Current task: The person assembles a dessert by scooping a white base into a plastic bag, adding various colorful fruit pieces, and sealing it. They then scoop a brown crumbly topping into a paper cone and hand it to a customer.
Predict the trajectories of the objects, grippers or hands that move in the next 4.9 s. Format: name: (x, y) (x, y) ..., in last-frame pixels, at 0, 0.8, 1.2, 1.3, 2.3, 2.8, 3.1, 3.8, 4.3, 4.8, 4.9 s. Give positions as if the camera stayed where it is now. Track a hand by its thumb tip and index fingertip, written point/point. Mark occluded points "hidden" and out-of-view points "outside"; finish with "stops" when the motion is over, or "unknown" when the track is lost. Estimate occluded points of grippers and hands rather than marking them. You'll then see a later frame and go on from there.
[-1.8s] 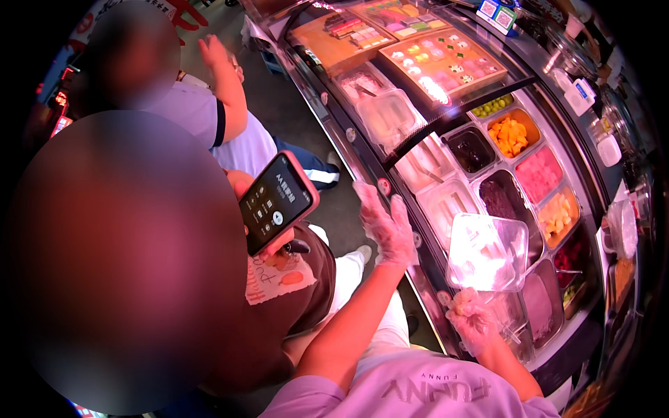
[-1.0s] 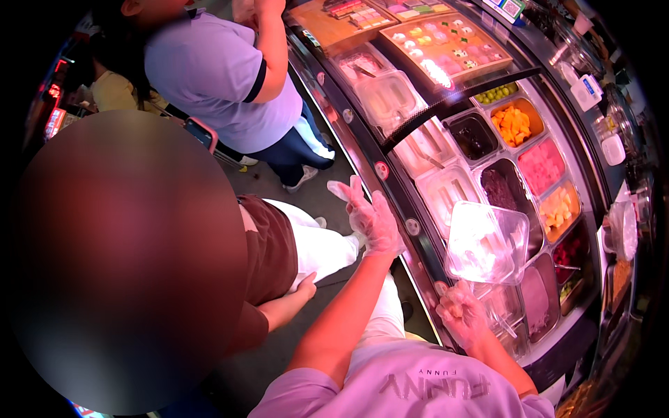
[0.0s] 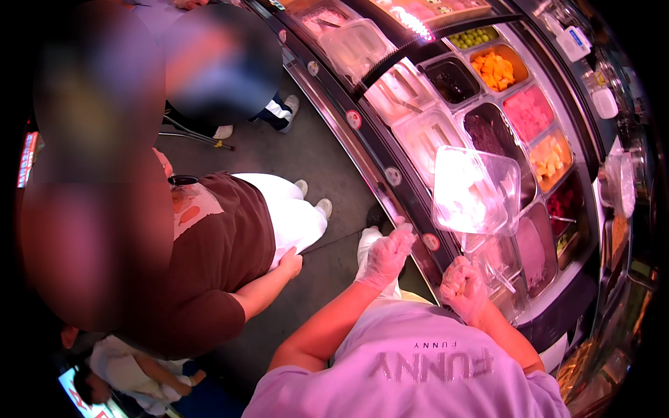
left hand: (407, 240)/(407, 231) (429, 272)/(414, 281) (422, 270)/(429, 253) (419, 268)/(427, 249) (429, 310)/(446, 293) (441, 322)/(439, 316) (422, 311)/(429, 306) (454, 323)/(456, 318) (463, 301)/(465, 295) (450, 230)/(445, 201) (446, 221)/(447, 183)
right hand: (445, 287)/(456, 284) (472, 284)/(479, 290) (481, 280)/(486, 291) (490, 274)/(495, 289) (548, 322)/(541, 335) (537, 337)/(529, 350) (534, 323)/(520, 348) (536, 354)/(527, 356) (522, 336)/(526, 335) (512, 318)/(515, 310) (513, 323)/(516, 317)

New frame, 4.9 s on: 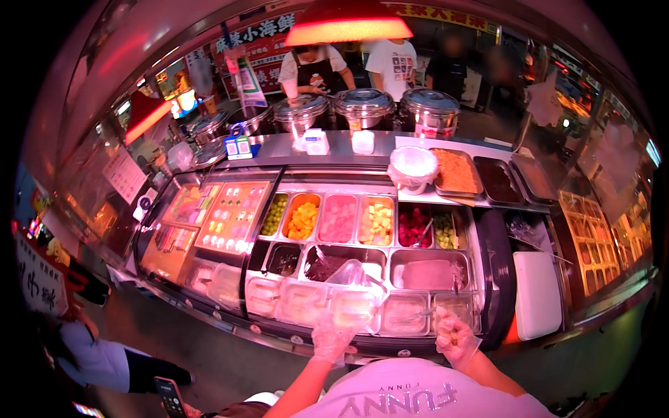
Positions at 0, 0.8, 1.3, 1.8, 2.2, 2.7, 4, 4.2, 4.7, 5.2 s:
clear plastic lid: (354, 291) (354, 291) (354, 291) (354, 291) (356, 283) (295, 224) (302, 218) stops
clear plastic lid: (339, 218) (339, 218) (339, 218) (339, 218) (339, 218) (339, 218) (339, 218) (339, 218) (341, 220) (376, 223)
left hand: (352, 331)/(332, 315) (344, 324)/(316, 311) (333, 319)/(320, 318) (329, 318)/(321, 314) (330, 321)/(327, 316) (301, 258)/(303, 260) (345, 283)/(343, 278) (360, 260)/(356, 251) (367, 237)/(360, 233) (388, 252)/(389, 251)
right hand: (445, 323)/(444, 319) (451, 318)/(446, 314) (442, 326)/(433, 320) (445, 325)/(434, 320) (444, 316)/(438, 313) (456, 314)/(448, 318) (383, 324)/(384, 326) (403, 334)/(404, 335) (447, 364)/(447, 369) (451, 368)/(452, 376)

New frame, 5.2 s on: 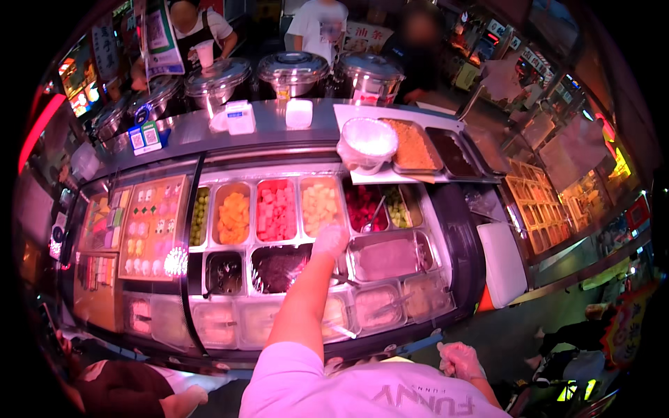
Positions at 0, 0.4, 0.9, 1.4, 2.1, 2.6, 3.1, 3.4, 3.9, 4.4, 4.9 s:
left hand: (338, 236)/(339, 235) (333, 230)/(332, 228) (375, 322)/(372, 328) (329, 332)/(313, 336) (322, 326)/(315, 324) (318, 326)/(306, 318) (264, 215)/(196, 202) (223, 174)/(153, 151) (102, 193)/(64, 242) (334, 321)/(331, 302) (330, 357)/(326, 363)
right hand: (443, 350)/(446, 356) (455, 347)/(461, 345) (462, 308)/(475, 306) (471, 238)/(473, 255) (472, 218)/(479, 233) (468, 222)/(457, 222) (492, 248)/(481, 245) (499, 265)/(487, 257) (465, 273)/(456, 261) (468, 299)/(414, 252) (409, 313)/(392, 301)

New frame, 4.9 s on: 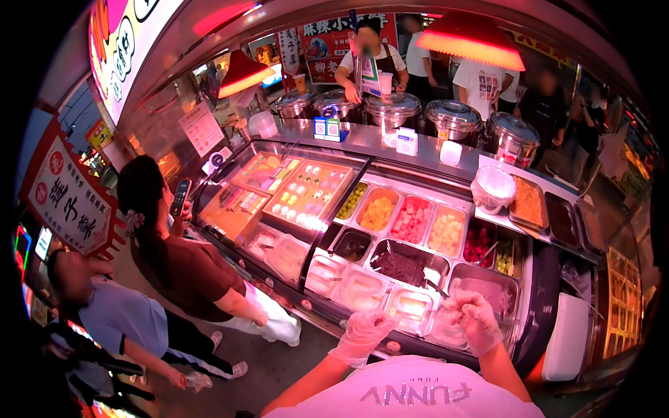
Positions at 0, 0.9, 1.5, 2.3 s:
left hand: (396, 320)/(389, 325) (380, 329)/(389, 318) (375, 324)/(388, 320) (386, 314)/(382, 296)
right hand: (469, 308)/(462, 298) (455, 329)/(471, 329) (455, 326)/(468, 329) (459, 320)/(471, 320)

